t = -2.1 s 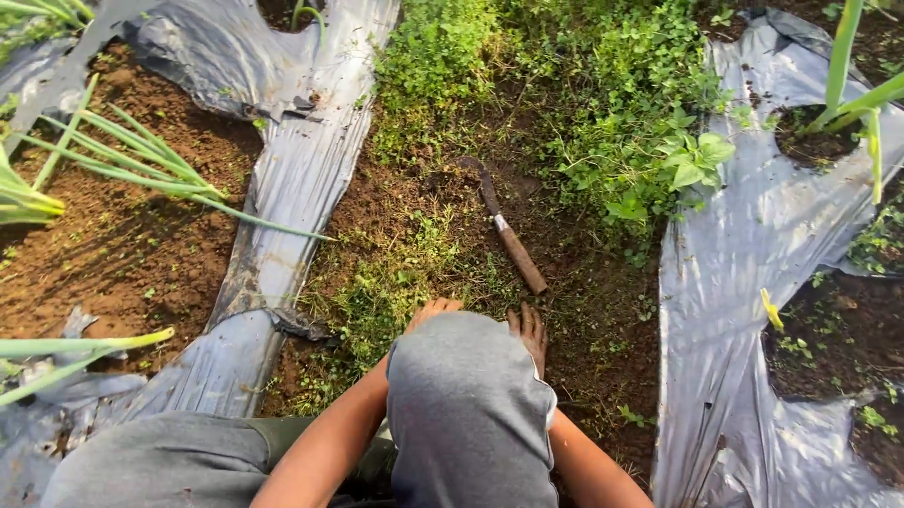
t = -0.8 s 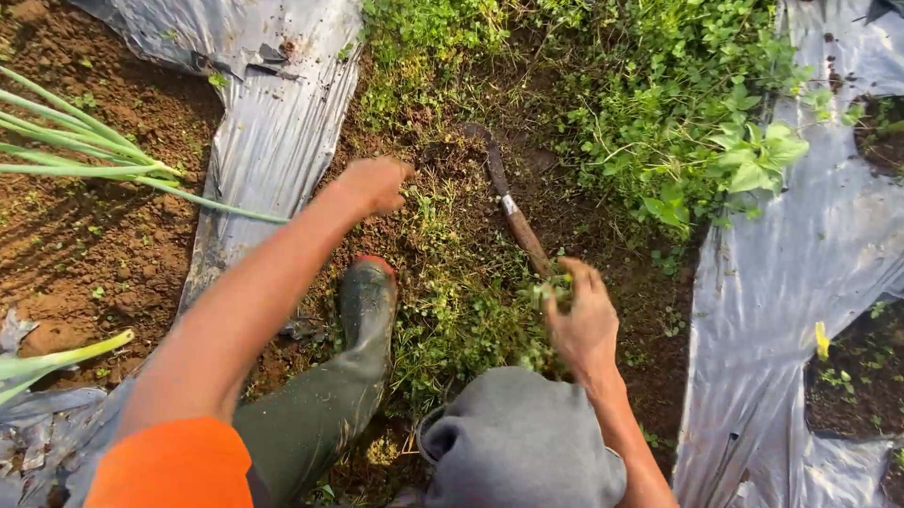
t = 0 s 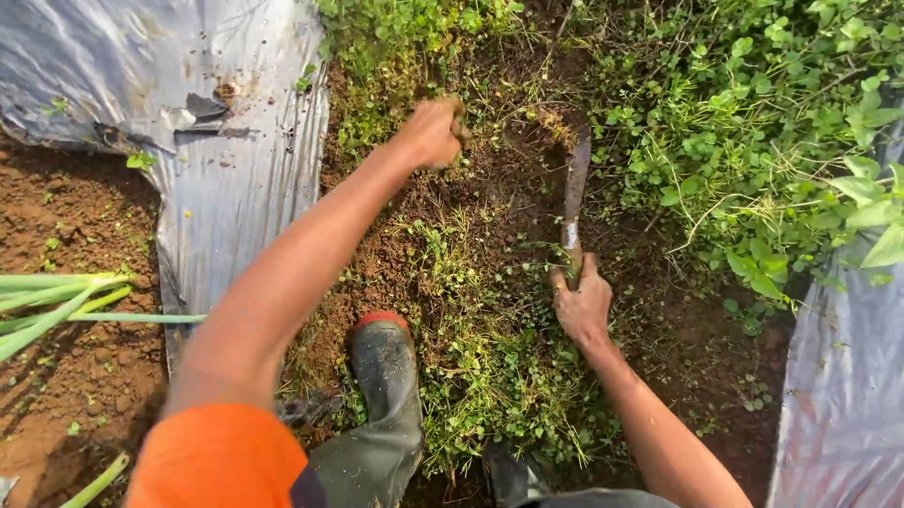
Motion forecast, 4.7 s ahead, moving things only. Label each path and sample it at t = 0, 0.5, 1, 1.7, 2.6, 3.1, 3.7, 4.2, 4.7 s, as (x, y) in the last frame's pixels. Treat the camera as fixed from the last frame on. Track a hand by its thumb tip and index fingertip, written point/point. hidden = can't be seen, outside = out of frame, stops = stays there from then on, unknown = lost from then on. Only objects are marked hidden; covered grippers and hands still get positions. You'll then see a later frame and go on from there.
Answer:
sickle with wooden handle: (571, 230) (622, 189) (552, 191) (537, 190) (550, 288) stops
broad-leaved weed bunch: (873, 209) (873, 209) (873, 209) (873, 209) (873, 209) (873, 209) (724, 194) (709, 188) (725, 192)
left hand: (422, 148)/(450, 114) (346, 318)/(367, 274) (378, 358)/(404, 316) (361, 349)/(384, 317) (523, 362)/(538, 343) (823, 276)/(883, 250) (773, 212)/(790, 186) (767, 221)/(777, 203) (734, 240)/(782, 204)
right hand: (558, 267)/(566, 264) (601, 243)/(611, 242) (528, 248)/(551, 251) (515, 253)/(524, 253) (863, 291)/(865, 287) (882, 267)/(898, 257) (897, 275)/(899, 263) (900, 283)/outside (899, 277)/outside

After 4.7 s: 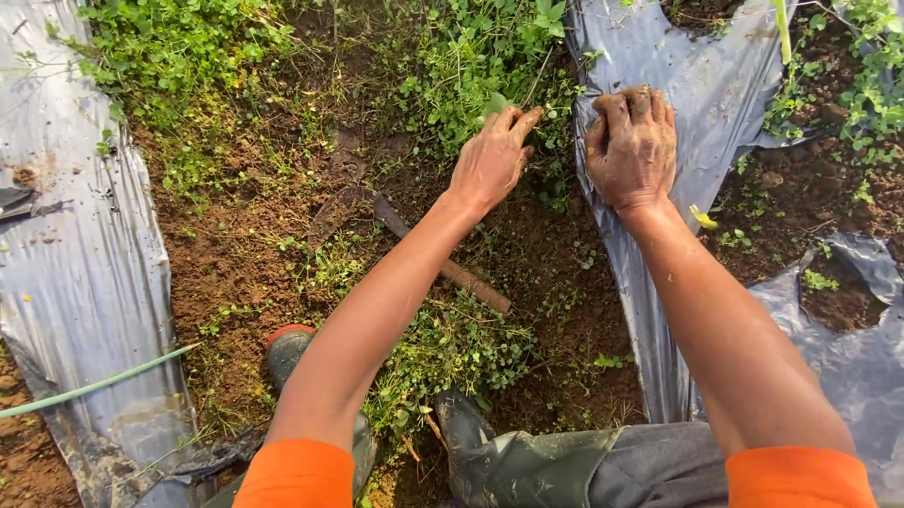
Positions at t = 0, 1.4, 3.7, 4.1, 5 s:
broad-leaved weed bunch: (492, 113) (535, 73) stops
small-leaved weed clump with soil: (869, 99) (903, 56) (902, 94) outside (836, 66)
left hand: (524, 149)/(537, 107) (727, 162)/(712, 77) (708, 161)/(699, 72) stops
right hand: (603, 121)/(600, 105) (832, 91)/(866, 92) (876, 69)/(892, 76) outside (794, 94)/(824, 34)

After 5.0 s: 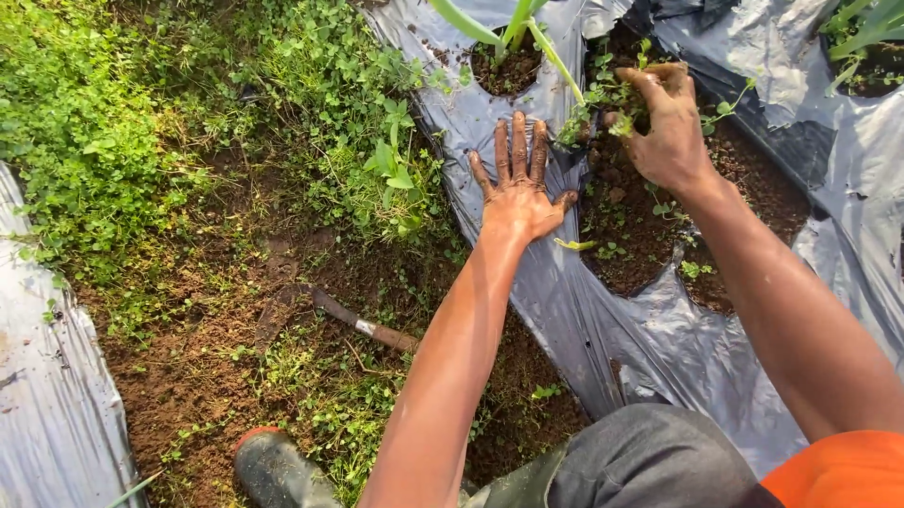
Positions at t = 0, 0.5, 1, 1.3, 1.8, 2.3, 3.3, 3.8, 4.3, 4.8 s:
small-leaved weed clump with soil: (616, 102) (616, 85) (637, 78) (646, 82) (631, 84) (605, 95) (799, 80) (695, 71) (645, 20) (629, 64)
left hand: (577, 189)/(540, 123) (576, 191)/(539, 123) (575, 192)/(539, 125) (576, 193)/(539, 127) (574, 193)/(539, 125) (576, 191)/(536, 124) (574, 191)/(538, 122) (572, 193)/(539, 122) (572, 192)/(539, 120) (470, 46)/(479, 33)
right hand: (621, 120)/(620, 72) (623, 91)/(627, 82) (634, 93)/(662, 57) (677, 101)/(672, 60) (664, 98)/(649, 66) (602, 105)/(611, 75) (865, 16)/(841, 13) (697, 82)/(695, 79) (646, 25)/(641, 21) (625, 53)/(633, 50)

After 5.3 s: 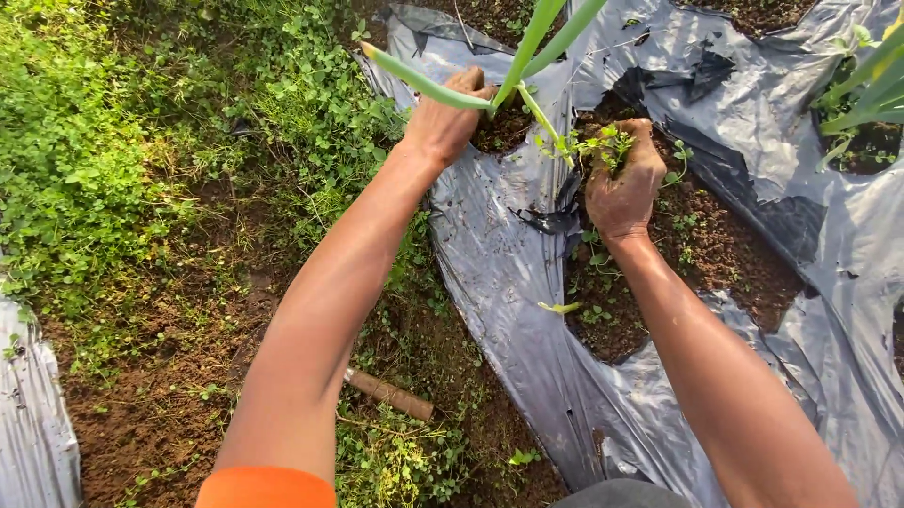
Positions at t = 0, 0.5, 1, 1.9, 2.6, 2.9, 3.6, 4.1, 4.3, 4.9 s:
broad-leaved weed bunch: (368, 222) (368, 222) (368, 222) (368, 222) (368, 222) (368, 222) (374, 209) (399, 267) (379, 220) (367, 227)
left hand: (484, 98)/(495, 91) (478, 110)/(490, 99) (461, 93)/(480, 89) (481, 80)/(484, 91) (443, 81)/(454, 78) (434, 144)/(430, 126) (372, 200)/(372, 191) (390, 261)/(401, 256) (373, 250)/(377, 249) (411, 246)/(389, 236)

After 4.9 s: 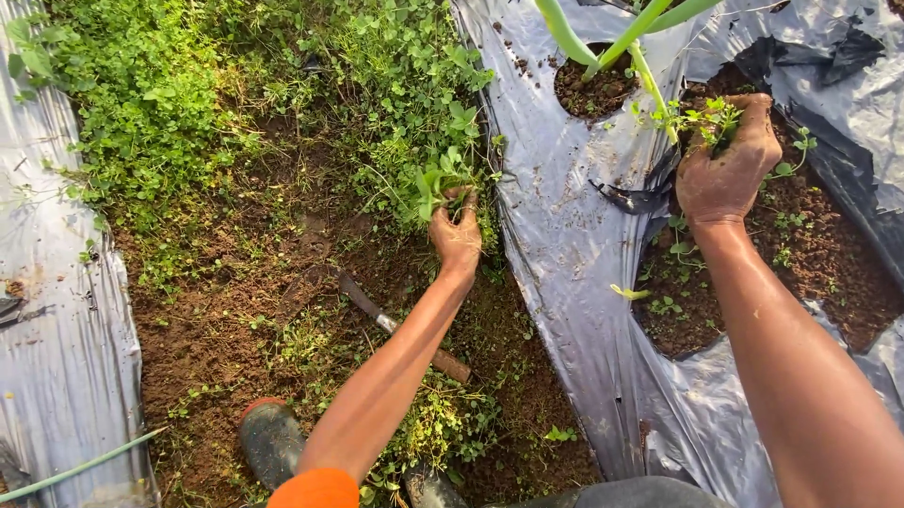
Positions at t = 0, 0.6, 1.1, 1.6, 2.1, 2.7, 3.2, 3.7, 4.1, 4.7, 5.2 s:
broad-leaved weed bunch: (435, 185) (438, 175) (407, 227) (457, 192) (435, 247) (459, 212) (442, 243) (445, 272) (414, 216) (439, 250) (451, 282)
left hand: (471, 211)/(449, 198) (476, 197)/(453, 177) (423, 224)/(429, 243) (482, 222)/(467, 202) (469, 278)/(463, 279) (472, 243)/(451, 217) (462, 265)/(438, 253) (461, 298)/(442, 286) (464, 226)/(415, 228) (473, 262)/(429, 249) (473, 292)/(461, 279)

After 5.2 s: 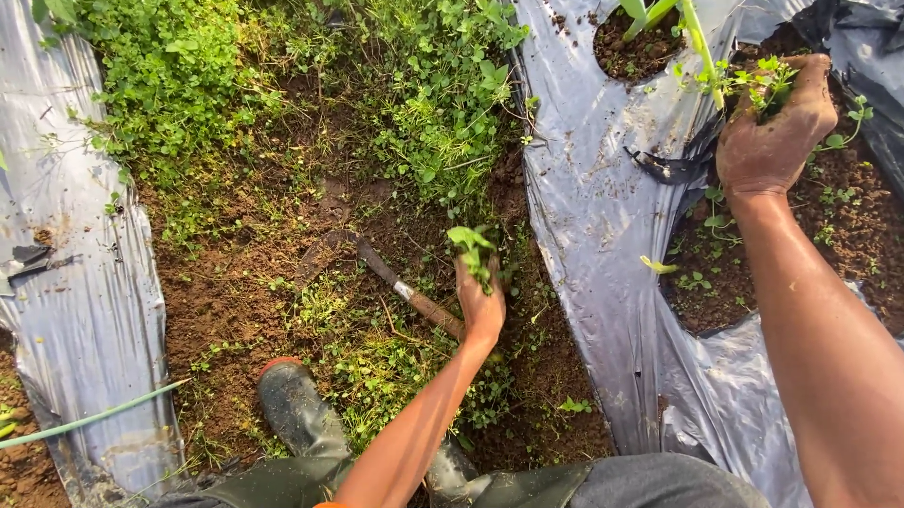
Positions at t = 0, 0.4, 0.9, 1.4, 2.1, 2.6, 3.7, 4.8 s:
broad-leaved weed bunch: (472, 251) (487, 260) (493, 218) (459, 196) (441, 216) (508, 258) (375, 285) (385, 334)
small-leaved weed clump with soil: (764, 85) (762, 88) (761, 83) (761, 88) (761, 87) (764, 89) (465, 273) (419, 349)
left hand: (494, 263)/(481, 249) (471, 273)/(486, 260) (508, 233)/(484, 217) (485, 217)/(453, 202) (470, 228)/(458, 219) (532, 282)/(512, 255) (408, 324)/(391, 315) (407, 379)/(393, 348)
right hand: (752, 77)/(770, 76) (754, 79)/(767, 78) (756, 91)/(769, 78) (757, 86)/(769, 78) (760, 83)/(772, 74) (749, 76)/(804, 38) (464, 245)/(458, 248) (413, 413)/(417, 378)

